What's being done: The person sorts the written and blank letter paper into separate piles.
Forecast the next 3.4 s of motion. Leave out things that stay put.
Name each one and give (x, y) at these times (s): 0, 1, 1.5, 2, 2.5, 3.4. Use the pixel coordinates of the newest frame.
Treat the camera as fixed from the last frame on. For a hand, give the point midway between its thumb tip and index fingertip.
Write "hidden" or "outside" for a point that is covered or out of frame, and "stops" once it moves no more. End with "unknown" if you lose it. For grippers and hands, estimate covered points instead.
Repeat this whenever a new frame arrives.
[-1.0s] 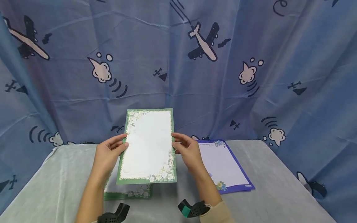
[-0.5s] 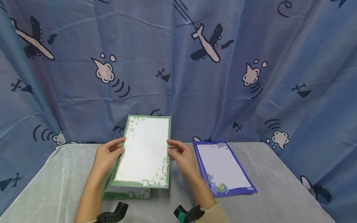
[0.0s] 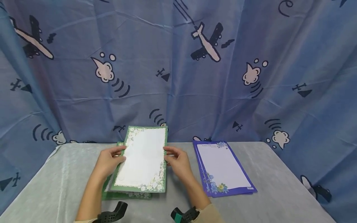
green floral-bordered letter paper sheet: (143, 159) (138, 168) (138, 168) (137, 168) (134, 171) (135, 170)
left hand: (132, 152) (130, 162) (132, 163) (128, 161) (126, 163) (128, 164)
right hand: (170, 152) (164, 164) (164, 164) (162, 165) (159, 167) (157, 168)

